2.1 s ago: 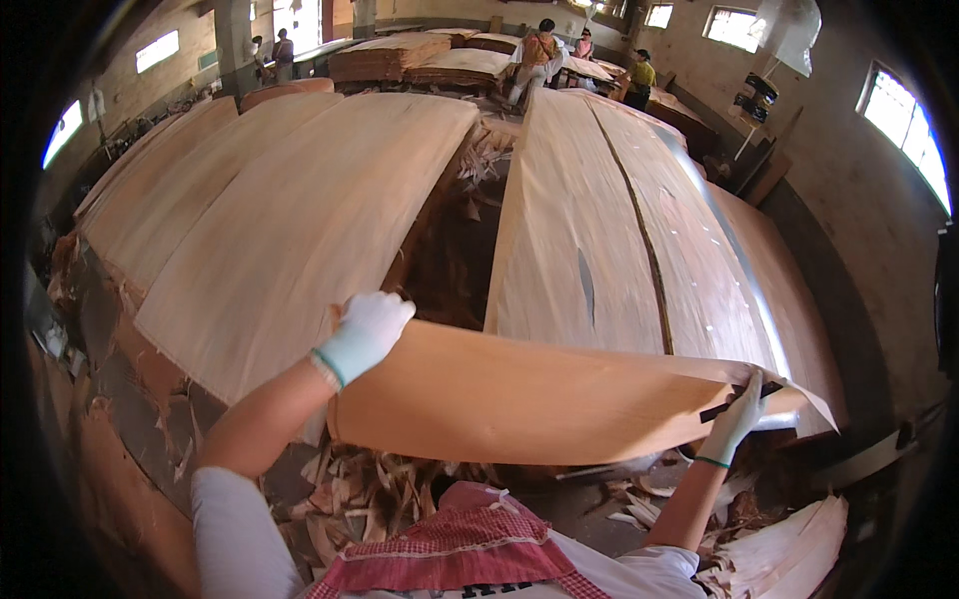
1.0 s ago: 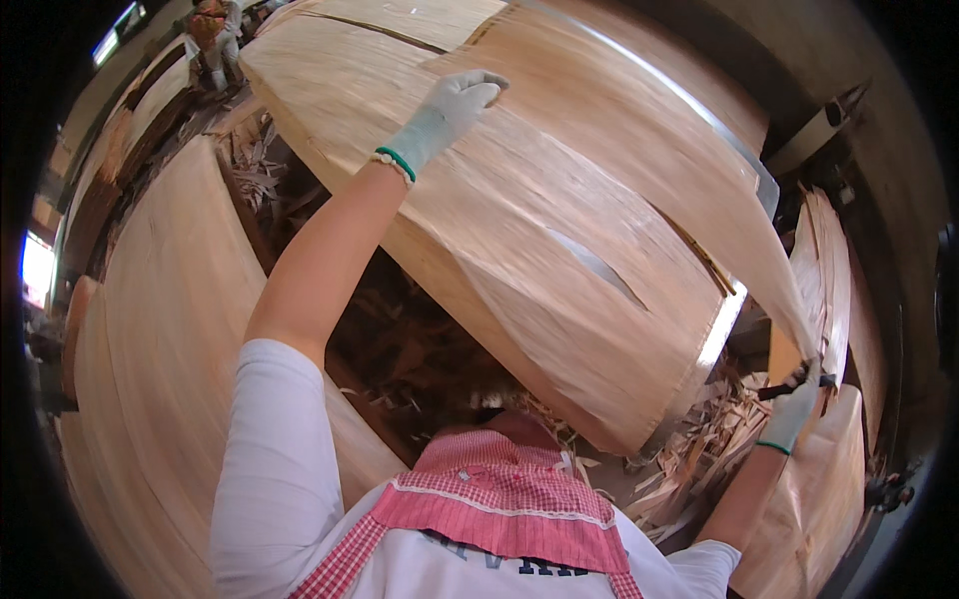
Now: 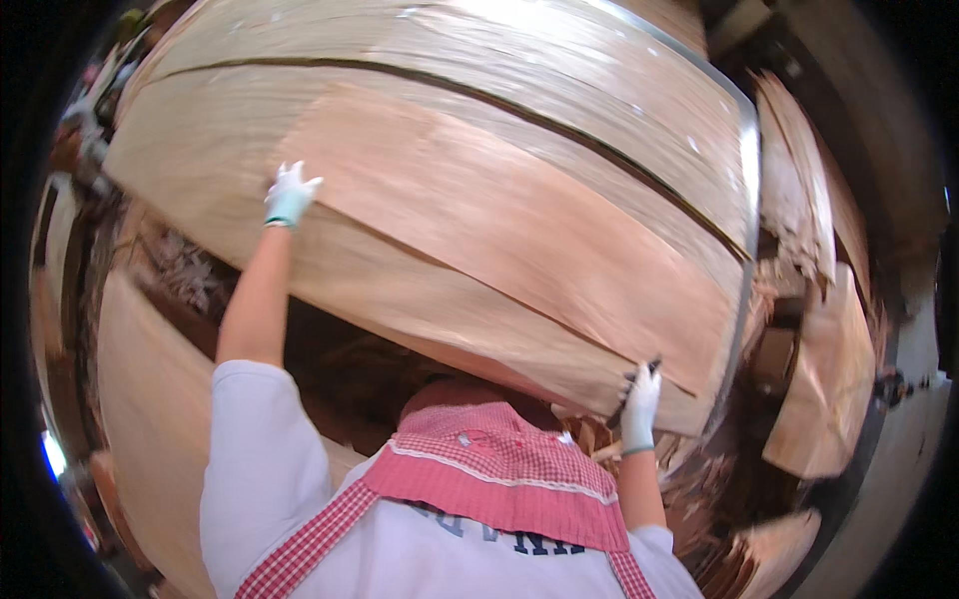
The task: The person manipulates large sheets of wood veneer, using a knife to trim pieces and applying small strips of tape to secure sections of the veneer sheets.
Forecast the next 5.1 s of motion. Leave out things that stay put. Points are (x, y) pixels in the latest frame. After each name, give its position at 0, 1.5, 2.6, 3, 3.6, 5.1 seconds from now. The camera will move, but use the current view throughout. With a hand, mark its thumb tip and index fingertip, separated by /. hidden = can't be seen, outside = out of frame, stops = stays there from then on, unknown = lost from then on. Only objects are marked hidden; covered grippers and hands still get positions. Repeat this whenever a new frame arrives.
pinkish veneer patch sheet: (506, 232) (528, 236) stops
black utility knife: (632, 392) (519, 293) (428, 119) (404, 125) (630, 242) (721, 381)
left hand: (309, 175)/(297, 159) (510, 225)/(519, 198) (332, 139)/(313, 108) (323, 140)/(315, 116) (591, 228)/(592, 201) (667, 298)/(667, 278)
right hand: (642, 358)/(636, 361) (536, 306)/(544, 305) (444, 127)/(452, 128) (418, 130)/(422, 126) (642, 249)/(650, 246) (721, 376)/(721, 367)

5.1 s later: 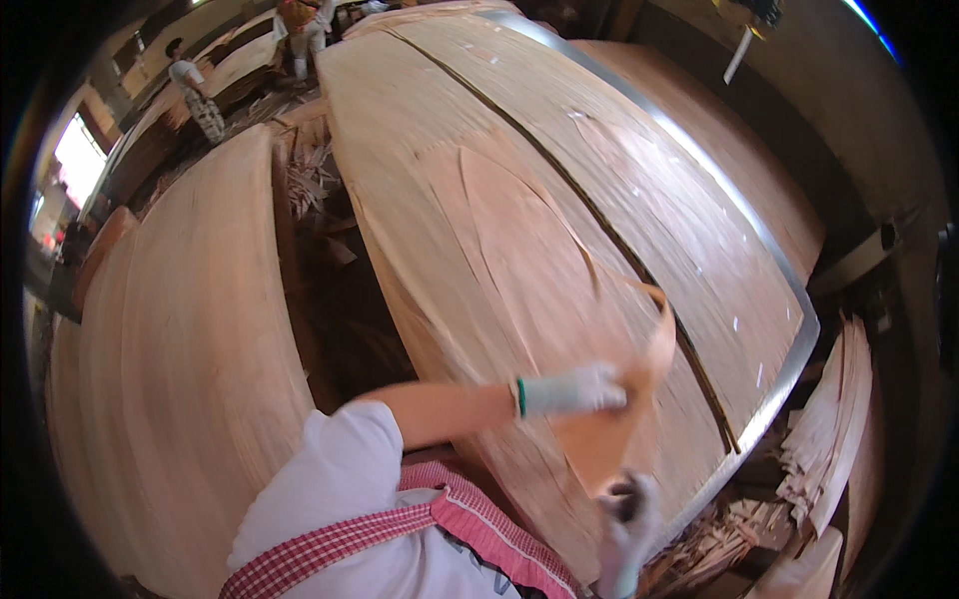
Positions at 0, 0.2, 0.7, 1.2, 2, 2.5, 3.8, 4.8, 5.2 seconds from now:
black utility knife: (626, 497) (684, 414) (618, 405) (626, 410) hidden hidden hidden hidden hidden
thin veneer offcut: (617, 397) (489, 165) (273, 202) (277, 301) hidden hidden hidden hidden hidden
left hand: (619, 394)/(631, 384) (456, 141)/(469, 134) (136, 264)/(140, 269) (354, 275)/(349, 271) (684, 488)/(693, 488) (705, 495)/(701, 486) (688, 497)/(678, 499) (700, 498)/(690, 501) (804, 473)/(799, 460)
right hand: (628, 491)/(635, 483) (669, 413)/(663, 412) (613, 406)/(615, 413) (620, 415)/(626, 417) outside outside (797, 520)/(790, 520) (832, 453)/(830, 444) (843, 432)/(845, 422)

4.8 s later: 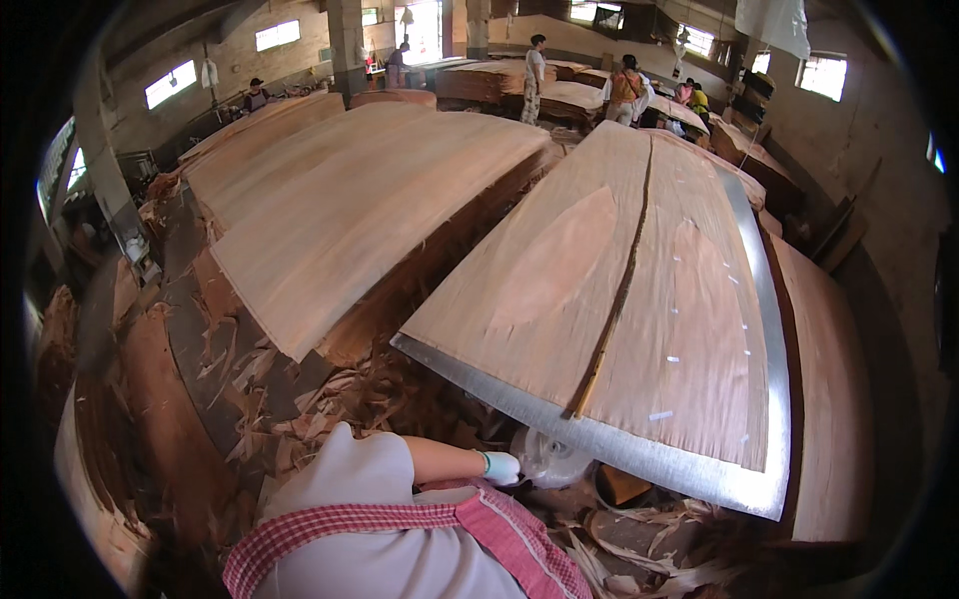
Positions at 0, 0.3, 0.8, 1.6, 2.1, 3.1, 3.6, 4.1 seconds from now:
black utility knife: hidden hidden (564, 403) (522, 357) (581, 331) (630, 431) (492, 304) (403, 178)
white paper tape strip: hidden (718, 520) (543, 386) (513, 371) (560, 337) (635, 407) (492, 291) (394, 179)
left hand: (518, 482)/(510, 479) (609, 482)/(618, 468) (531, 382)/(536, 376) (500, 341)/(493, 324) (552, 337)/(558, 322) (424, 350)/(452, 348) (164, 259)/(170, 261) (227, 126)/(230, 118)
right hand: outside (700, 544)/(713, 527) (540, 399)/(555, 390) (517, 360)/(523, 364) (566, 333)/(572, 343) (634, 413)/(647, 409) (503, 283)/(501, 288) (401, 173)/(403, 175)

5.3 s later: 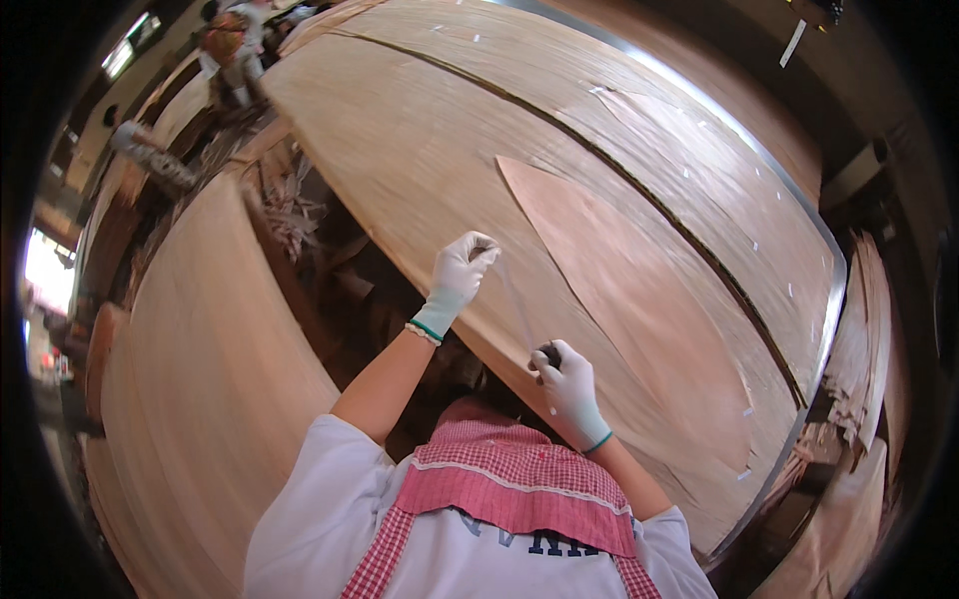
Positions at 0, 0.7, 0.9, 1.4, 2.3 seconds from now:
black utility knife: (548, 356) (498, 255) (498, 256) (505, 245) (604, 348)
white paper tape strip: (515, 304) (497, 206) (499, 204) (500, 205) (590, 332)
left hand: (494, 252)/(494, 250) (509, 165)/(507, 161) (510, 168)/(508, 162) (506, 185)/(512, 159) (558, 334)/(586, 317)
right hand: (538, 354)/(539, 359) (495, 228)/(493, 236) (495, 230)/(494, 237) (497, 231)/(498, 237) (599, 341)/(604, 353)

